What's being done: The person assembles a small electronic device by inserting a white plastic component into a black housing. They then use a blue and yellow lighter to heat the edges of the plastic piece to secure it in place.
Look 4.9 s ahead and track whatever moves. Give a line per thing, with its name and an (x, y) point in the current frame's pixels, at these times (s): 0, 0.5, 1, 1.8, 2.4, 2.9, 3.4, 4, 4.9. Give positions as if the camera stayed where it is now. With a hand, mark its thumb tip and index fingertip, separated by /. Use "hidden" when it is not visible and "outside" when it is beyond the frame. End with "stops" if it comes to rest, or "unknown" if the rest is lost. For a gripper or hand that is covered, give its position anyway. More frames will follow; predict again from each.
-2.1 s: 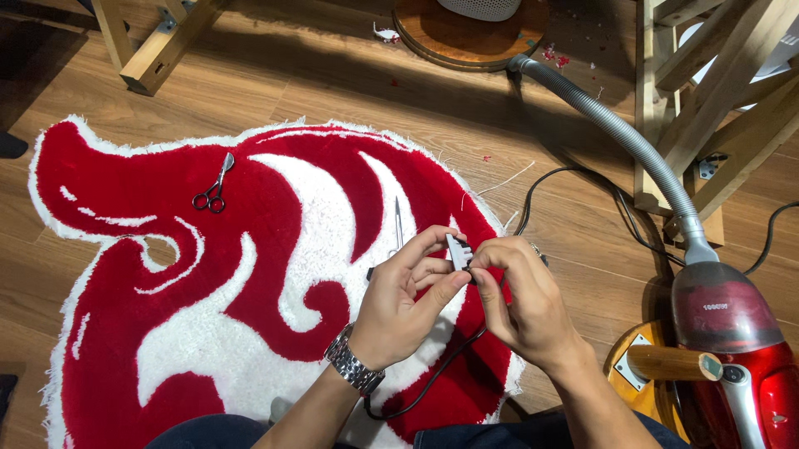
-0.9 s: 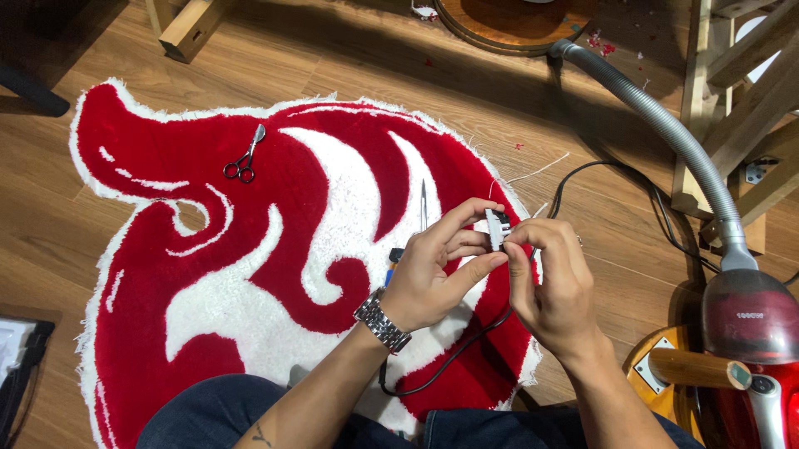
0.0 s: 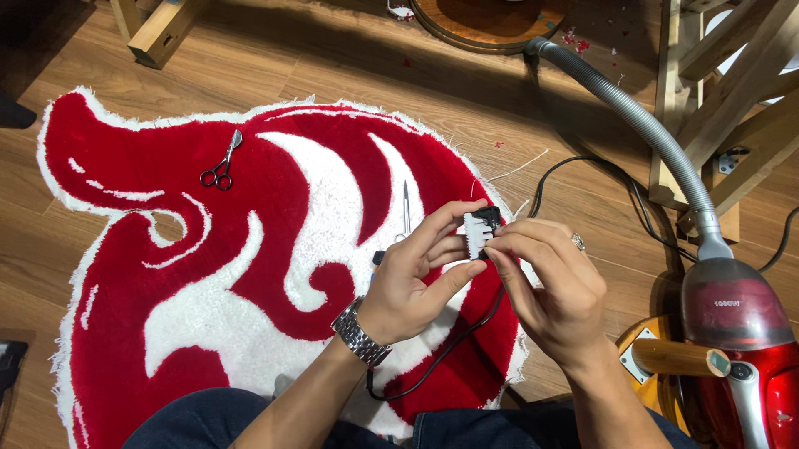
black and white clipper blade head: (482, 232) (483, 233) (482, 239) (485, 244) (484, 245) (473, 244) (472, 245) (476, 250) (482, 254)
left hand: (480, 265)/(475, 206) (476, 267)/(474, 206) (474, 271)/(475, 213) (475, 266)/(474, 230) (474, 268)/(472, 238) (459, 249)/(475, 219) (460, 253)/(473, 224) (460, 253)/(474, 223) (468, 288)/(472, 226)
right hand: (492, 248)/(490, 245) (489, 251)/(491, 249) (491, 253)/(494, 253) (494, 263)/(500, 254) (489, 267)/(495, 260) (484, 257)/(484, 250) (479, 264)/(481, 254) (491, 268)/(485, 228) (484, 291)/(491, 230)

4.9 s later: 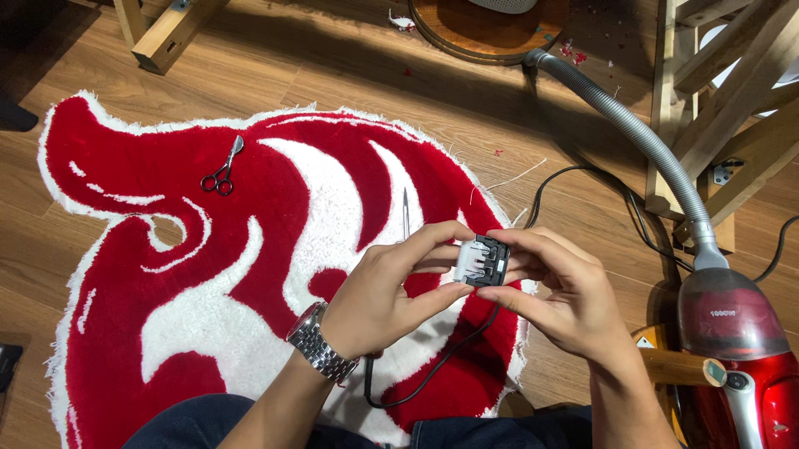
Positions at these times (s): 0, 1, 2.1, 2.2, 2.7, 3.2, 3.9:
black and white clipper blade head: (482, 262) (481, 274) stops
left hand: (468, 295)/(473, 234) (460, 300)/(473, 246) (460, 307)/(468, 256) (459, 308)/(467, 259) (463, 311)/(467, 258) (465, 306)/(469, 257) (453, 275)/(466, 239)
right hand: (483, 298)/(491, 238) (485, 315)/(486, 251) (484, 317)/(486, 254) (484, 317)/(486, 254) (486, 321)/(486, 256) (488, 320)/(488, 255) (486, 316)/(492, 250)

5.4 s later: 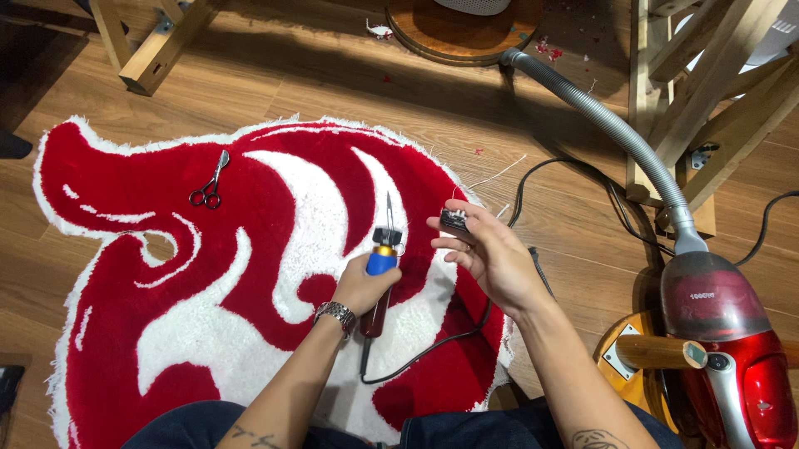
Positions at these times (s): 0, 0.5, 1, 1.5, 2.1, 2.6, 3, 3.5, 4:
black and white clipper blade head: (457, 224) (469, 214) (453, 222) (440, 239) (444, 251) (446, 252) (435, 231) (409, 212) (385, 196)
blue and gold corded electric clipper: (380, 277) (417, 263) (422, 267) (418, 264) (421, 271) (428, 278) (424, 275) (419, 272) (411, 253)
left hand: (403, 278)/(390, 275) (428, 264)/(420, 232) (444, 274)/(423, 234) (440, 277)/(428, 241) (442, 289)/(436, 249) (446, 295)/(441, 257) (444, 279)/(435, 247) (420, 243)/(419, 230) (406, 228)/(394, 214)
right hand: (470, 220)/(449, 202) (468, 229)/(474, 191) (452, 241)/(452, 204) (442, 269)/(446, 212) (450, 278)/(446, 239) (455, 277)/(443, 241) (441, 256)/(435, 220) (419, 290)/(429, 224) (412, 274)/(407, 227)

